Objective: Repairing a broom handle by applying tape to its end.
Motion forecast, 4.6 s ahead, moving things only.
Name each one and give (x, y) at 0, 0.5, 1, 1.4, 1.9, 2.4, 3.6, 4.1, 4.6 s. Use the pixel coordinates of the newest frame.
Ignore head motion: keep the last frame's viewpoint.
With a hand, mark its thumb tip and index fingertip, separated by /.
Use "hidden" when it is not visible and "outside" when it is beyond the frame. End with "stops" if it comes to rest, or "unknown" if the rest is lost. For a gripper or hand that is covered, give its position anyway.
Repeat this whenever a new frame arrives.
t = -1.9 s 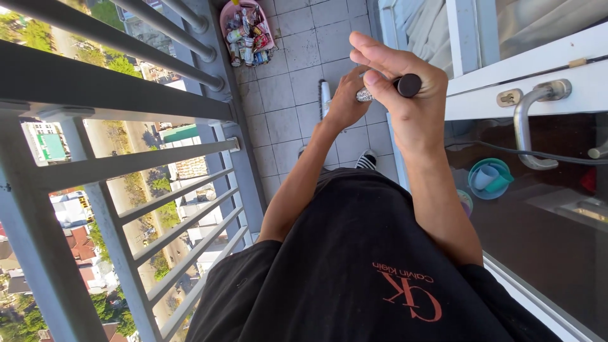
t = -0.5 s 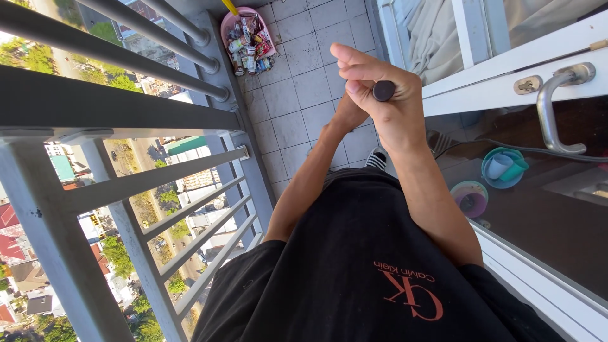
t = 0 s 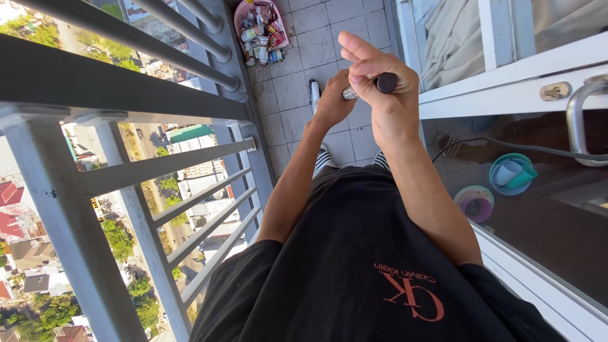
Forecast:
broom with patterned handle and white head: (350, 93) (337, 93) (348, 95) (393, 85) (467, 71) (512, 62) (469, 56) (396, 58) (365, 56)
left hand: (357, 94)/(365, 77) (346, 97)/(357, 76) (359, 94)/(362, 86) (388, 86)/(393, 64) (449, 77)/(458, 51) (492, 66)/(487, 65) (451, 65)/(448, 63) (395, 67)/(393, 50) (361, 69)/(374, 52)
right hand: (353, 76)/(355, 74) (340, 78)/(343, 72) (354, 88)/(348, 75) (424, 66)/(416, 54) (522, 42)/(523, 16) (537, 38)/(532, 30) (476, 31)/(475, 26) (416, 28)/(416, 20) (386, 31)/(385, 18)

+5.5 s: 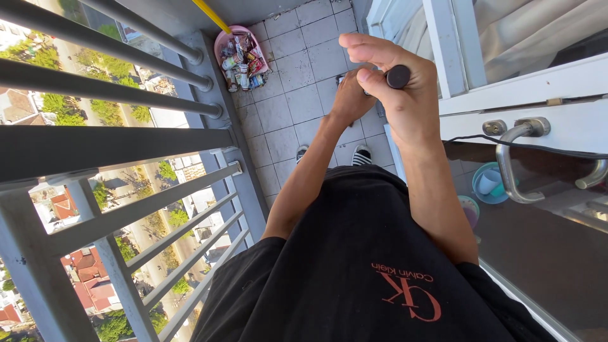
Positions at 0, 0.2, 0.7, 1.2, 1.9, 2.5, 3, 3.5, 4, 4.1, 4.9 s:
broom with patterned handle and white head: (371, 88) (392, 79) (381, 74) (340, 87) (291, 93) (288, 97) (315, 84) (339, 69) (391, 44) (412, 37) (374, 44)
left hand: (378, 88)/(377, 79) (394, 86)/(393, 81) (387, 84)/(386, 78) (353, 85)/(356, 73) (310, 96)/(316, 85) (311, 95)/(312, 88) (325, 88)/(333, 71) (344, 77)/(348, 65) (391, 57)/(392, 49) (407, 51)/(405, 49) (377, 52)/(374, 44)
right hand: (362, 76)/(353, 56) (371, 73)/(361, 53) (354, 65)/(345, 47) (328, 55)/(319, 49) (271, 70)/(262, 67) (267, 77)/(262, 78) (312, 58)/(306, 60) (345, 35)/(344, 36) (402, 2)/outside (401, 0)/outside (385, 3)/outside

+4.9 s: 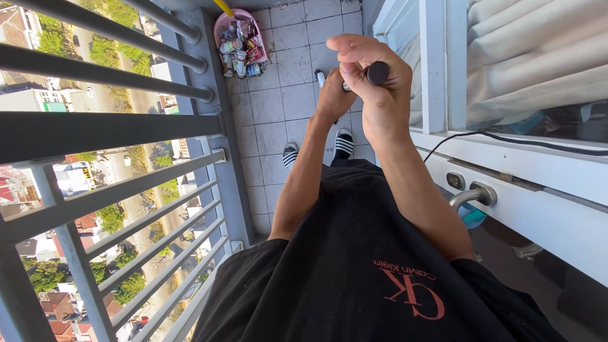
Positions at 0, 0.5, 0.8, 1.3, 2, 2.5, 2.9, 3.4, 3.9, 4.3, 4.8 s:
broom with patterned handle and white head: (348, 85) (343, 85) (357, 78) (376, 78) (307, 77) (311, 73) (300, 67) (273, 80) (272, 80) (265, 85) (240, 88)
left hand: (359, 83)/(357, 74) (344, 84)/(357, 66) (363, 78)/(370, 56) (386, 78)/(382, 75) (326, 79)/(327, 65) (329, 79)/(336, 59) unknown
right hand: (346, 66)/(346, 60) (351, 60)/(350, 48) (363, 54)/(361, 44) (346, 57)/(341, 60) (292, 55)/(287, 54) (298, 42)/(293, 25) (278, 57)/(270, 42) (254, 58)/(245, 48) (238, 61)/(231, 56) (226, 67)/(217, 54) (206, 67)/(198, 58)

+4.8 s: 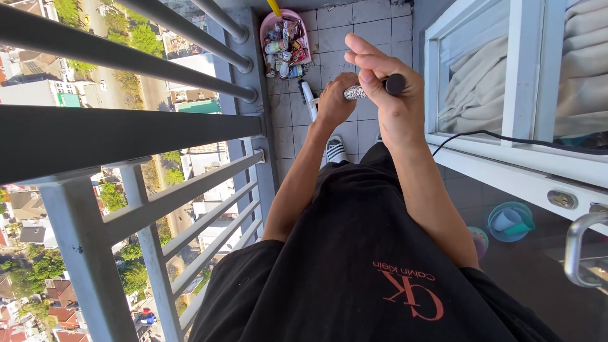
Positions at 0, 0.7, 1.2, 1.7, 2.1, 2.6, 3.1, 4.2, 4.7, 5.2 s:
broom with patterned handle and white head: (352, 93) (389, 55) (450, 13) outside outside outside outside outside outside outside
left hand: (353, 97)/(363, 81) (378, 70)/(389, 55) (429, 36)/(436, 20) (466, 14)/(469, 10) (462, 8)/(456, 7) outside outside outside (421, 15)/outside outside
right hand: (362, 72)/(357, 63) (421, 17)/(416, 1) outside outside outside outside outside outside outside outside

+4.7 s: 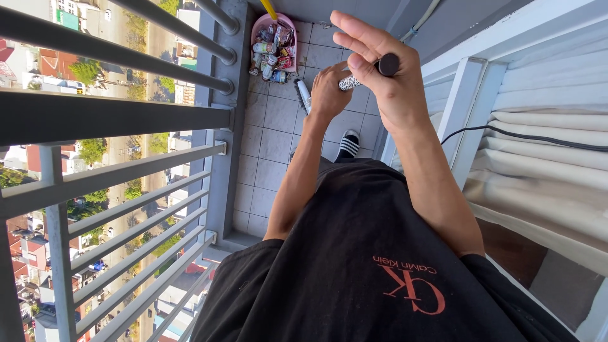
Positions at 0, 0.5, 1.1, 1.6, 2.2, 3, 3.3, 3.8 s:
broom with patterned handle and white head: (347, 84) (384, 73) (342, 86) (359, 83) (381, 69) (316, 49) (313, 45) (287, 53)
left hand: (348, 86)/(356, 75) (382, 80)/(380, 62) (344, 91)/(352, 76) (359, 92)/(368, 69) (381, 78)/(383, 64) (331, 61)/(333, 40) (339, 51)/(340, 38) (310, 60)/(315, 47)
right hand: (348, 61)/(345, 23) (356, 60)/(350, 37) (344, 65)/(338, 31) (361, 58)/(355, 26) (354, 49)/(348, 19) (302, 9)/outside (284, 1)/outside (263, 16)/(252, 8)

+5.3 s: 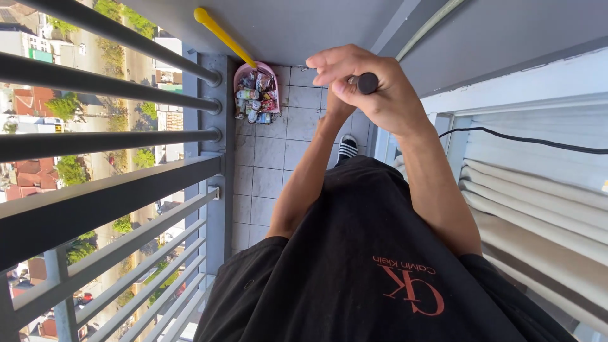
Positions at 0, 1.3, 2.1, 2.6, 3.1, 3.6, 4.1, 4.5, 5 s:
broom with patterned handle and white head: (359, 85) (341, 78) (306, 103) (282, 120) (264, 132) (244, 167) (233, 201) (225, 208) (222, 186)
left hand: (370, 80)/(367, 76) (348, 75)/(347, 68) (315, 104)/(316, 96) (295, 117)/(294, 109) (285, 125)/(283, 113) (258, 155)/(254, 140) (251, 187)/(243, 174) (246, 182)/(237, 178) (241, 166)/(234, 161)
right hand: (335, 87)/(324, 86) (334, 62)/(330, 55) (295, 91)/(296, 88) (263, 115)/(261, 117) (240, 131)/(238, 132) (227, 163)/(214, 158) (209, 211)/(196, 212) (201, 230)/(191, 233) (196, 200)/(181, 201)

